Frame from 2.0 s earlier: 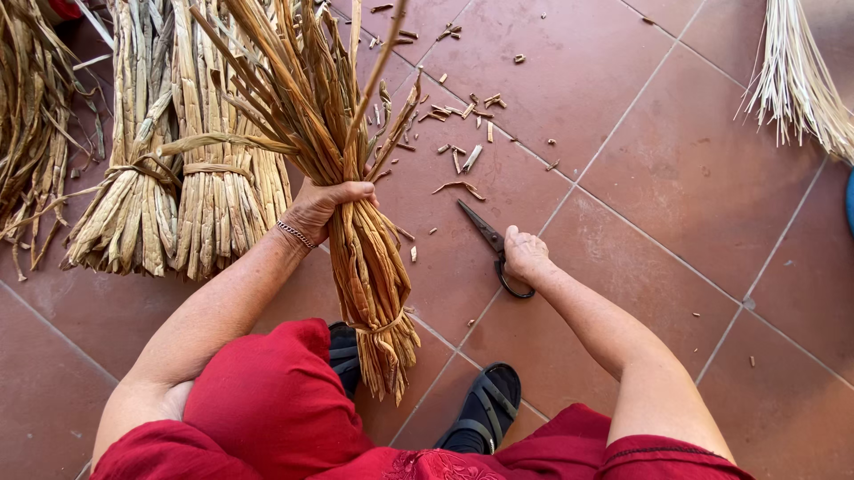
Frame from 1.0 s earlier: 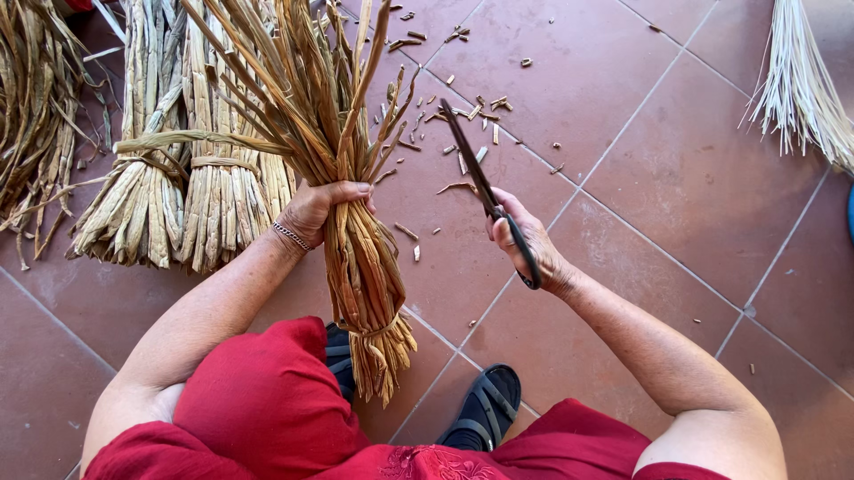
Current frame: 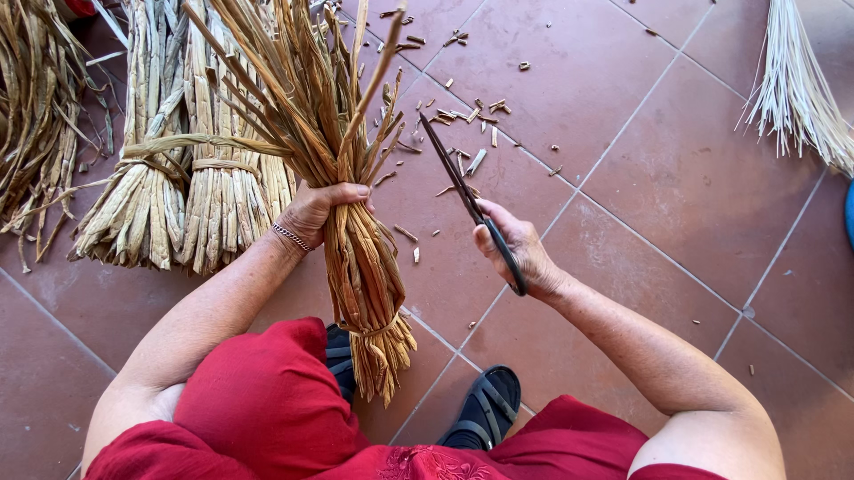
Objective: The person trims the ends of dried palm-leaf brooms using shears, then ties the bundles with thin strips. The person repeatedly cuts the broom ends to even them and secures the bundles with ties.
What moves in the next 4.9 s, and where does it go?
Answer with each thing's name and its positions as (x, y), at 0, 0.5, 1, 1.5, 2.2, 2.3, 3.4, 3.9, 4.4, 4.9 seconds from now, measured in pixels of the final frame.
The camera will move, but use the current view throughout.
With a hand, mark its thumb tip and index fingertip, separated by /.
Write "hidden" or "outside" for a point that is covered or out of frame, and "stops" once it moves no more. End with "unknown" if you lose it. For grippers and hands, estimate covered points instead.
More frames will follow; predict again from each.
black metal shears: (475, 211) (464, 224) (481, 194) (472, 189) (488, 154) (487, 144) (506, 221) (509, 215) (507, 206) (466, 220)
tied bundle of brown dried leaves: (343, 187) (343, 189) (344, 192) (345, 195) (341, 190) (341, 189) hidden hidden (202, 102) (210, 102)
right hand: (474, 229)/(474, 200) (465, 244)/(463, 217) (479, 222)/(484, 176) (473, 211)/(472, 184) (478, 189)/(493, 125) (480, 179)/(491, 126) (506, 240)/(522, 224) (527, 255)/(527, 218) (524, 240)/(529, 208) (315, 224)/(309, 180)

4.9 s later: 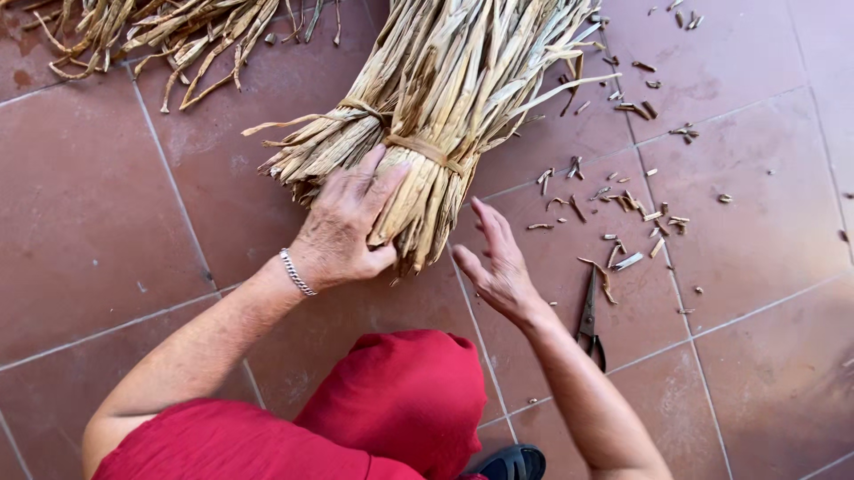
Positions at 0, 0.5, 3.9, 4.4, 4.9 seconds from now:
tied bundle of brown dried leaves: (460, 80) (503, 80) outside stops
tied bundle of thin pale strips: outside outside outside outside (813, 288)
left hand: (389, 249)/(398, 169) (391, 146)/(359, 53) unknown
right hand: (455, 256)/(475, 205) (424, 213)/(491, 163) (755, 357)/(755, 351) (733, 348)/(725, 346) (721, 320)/(732, 327)

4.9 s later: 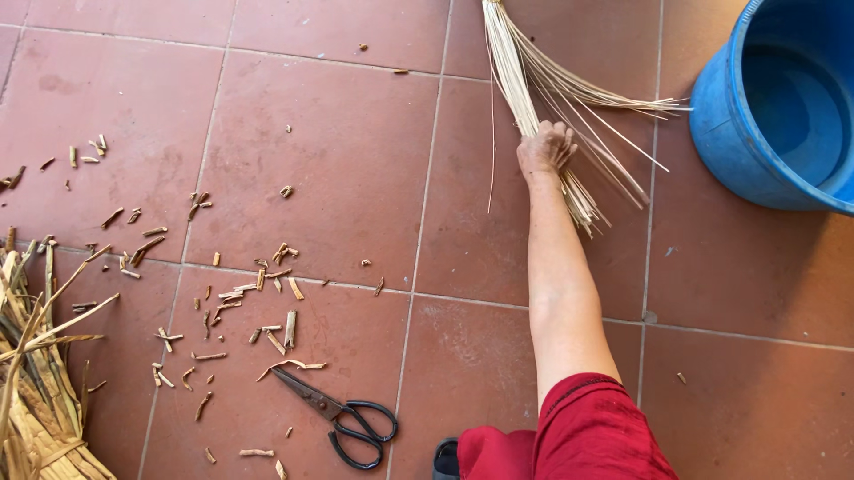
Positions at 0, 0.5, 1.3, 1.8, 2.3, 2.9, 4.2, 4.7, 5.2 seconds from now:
tied bundle of thin pale strips: (507, 53) (405, 71) (196, 367) (172, 383) (252, 328) (373, 351) (417, 325) (406, 309) (408, 336)
single thin pale strip: hidden hidden (513, 274) (548, 185) (530, 188) (396, 351) hidden hidden hidden
right hand: (522, 139)/(537, 131) (493, 198)/(498, 186) (494, 355)/(496, 346) (544, 195)/(543, 175) (533, 180)/(538, 181) (413, 334)/(405, 328) (418, 325)/(381, 332) (409, 394)/(420, 367) (423, 415)/(416, 402)

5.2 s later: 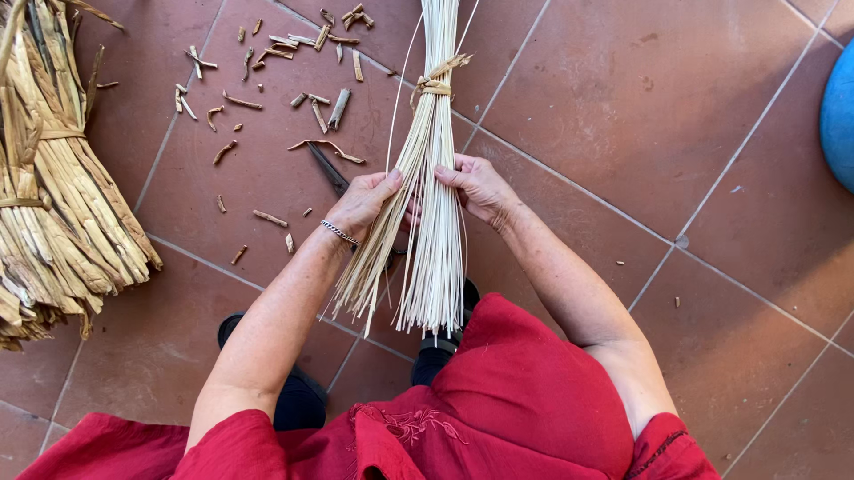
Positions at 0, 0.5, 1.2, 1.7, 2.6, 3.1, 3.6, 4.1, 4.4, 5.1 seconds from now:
tied bundle of thin pale strips: (436, 80) (449, 57) outside outside outside outside (427, 4) outside outside (440, 14)
single thin pale strip: hidden hidden hidden (503, 61) outside outside outside outside outside outside
left hand: (398, 173)/(410, 190) (452, 186)/(431, 170) (498, 140)/(486, 125) (501, 49)/(500, 55) outside outside outside outside outside outside
right hand: (439, 171)/(430, 165) (444, 153)/(435, 150) (500, 79)/(503, 65) (504, 80)/(505, 48) (491, 95)/(498, 51) (485, 96)/(489, 49) (487, 111)/(484, 69) (493, 95)/(496, 42) (491, 101)/(492, 55) (493, 110)/(496, 70)

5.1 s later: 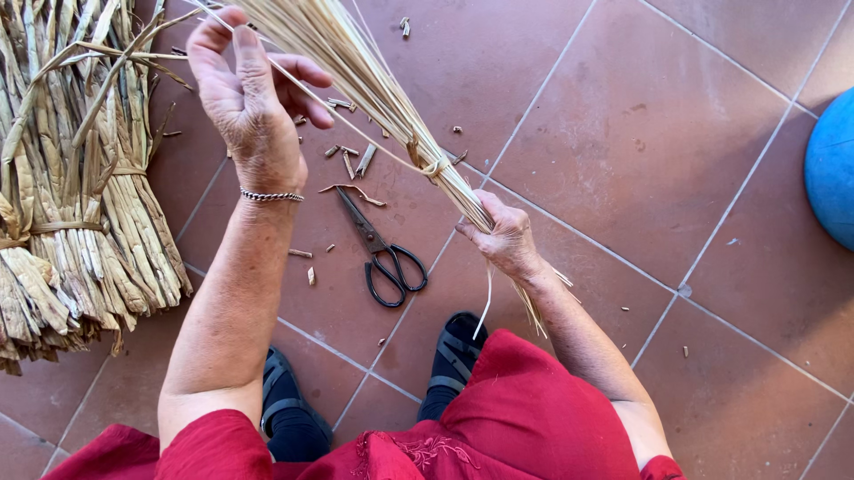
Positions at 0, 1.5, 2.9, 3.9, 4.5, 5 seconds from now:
tied bundle of thin pale strips: (420, 144) (426, 156) (434, 154) (430, 137) (427, 138) (430, 21)
single thin pale strip: (294, 80) (351, 130) hidden hidden hidden hidden
left hand: (241, 30)/(243, 17) (395, 149)/(396, 145) (396, 105)/(397, 112) (425, 150)/(424, 154) (425, 143)/(419, 149) outside
right hand: (457, 228)/(464, 196) (464, 243)/(472, 210) (494, 207)/(467, 204) (462, 230)/(465, 194) (464, 230)/(464, 199) (443, 167)/(455, 120)

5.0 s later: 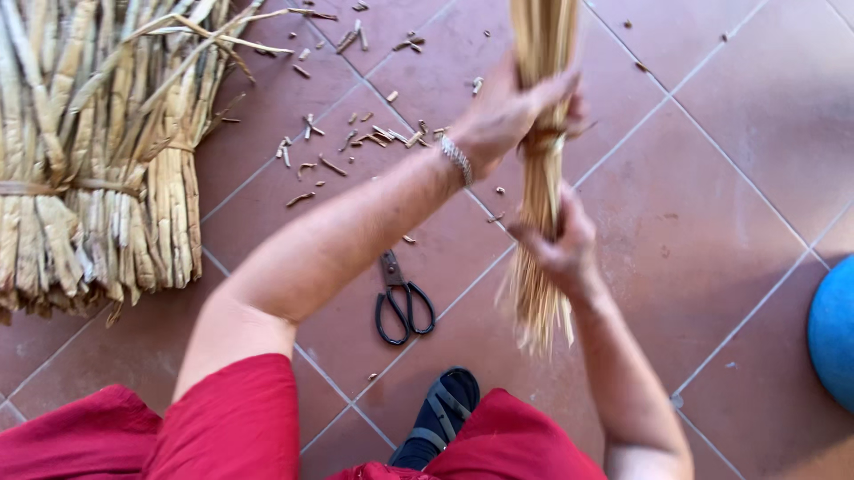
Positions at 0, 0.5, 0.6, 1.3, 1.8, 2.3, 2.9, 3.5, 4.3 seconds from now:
black metal shears: (392, 273) (392, 273) (392, 273) (392, 273) (421, 265) (450, 232) (442, 218) (103, 427) (107, 410)
tied bundle of thin pale strips: (544, 113) outside outside (254, 108) outside outside outside (154, 467) (162, 466)
left hand: (579, 74)/(572, 77) outside outside (342, 40)/(321, 20) outside (96, 478)/(112, 467) (109, 471)/(108, 469) (159, 446)/(156, 442) (172, 448)/(170, 442)
right hand: (512, 225)/(531, 190) (521, 72)/(536, 40) (517, 69)/(526, 49) (342, 193)/(329, 147) (425, 297)/(429, 275) (452, 258)/(461, 230) (439, 226)/(460, 214) (104, 434)/(125, 429) (119, 421)/(116, 412)

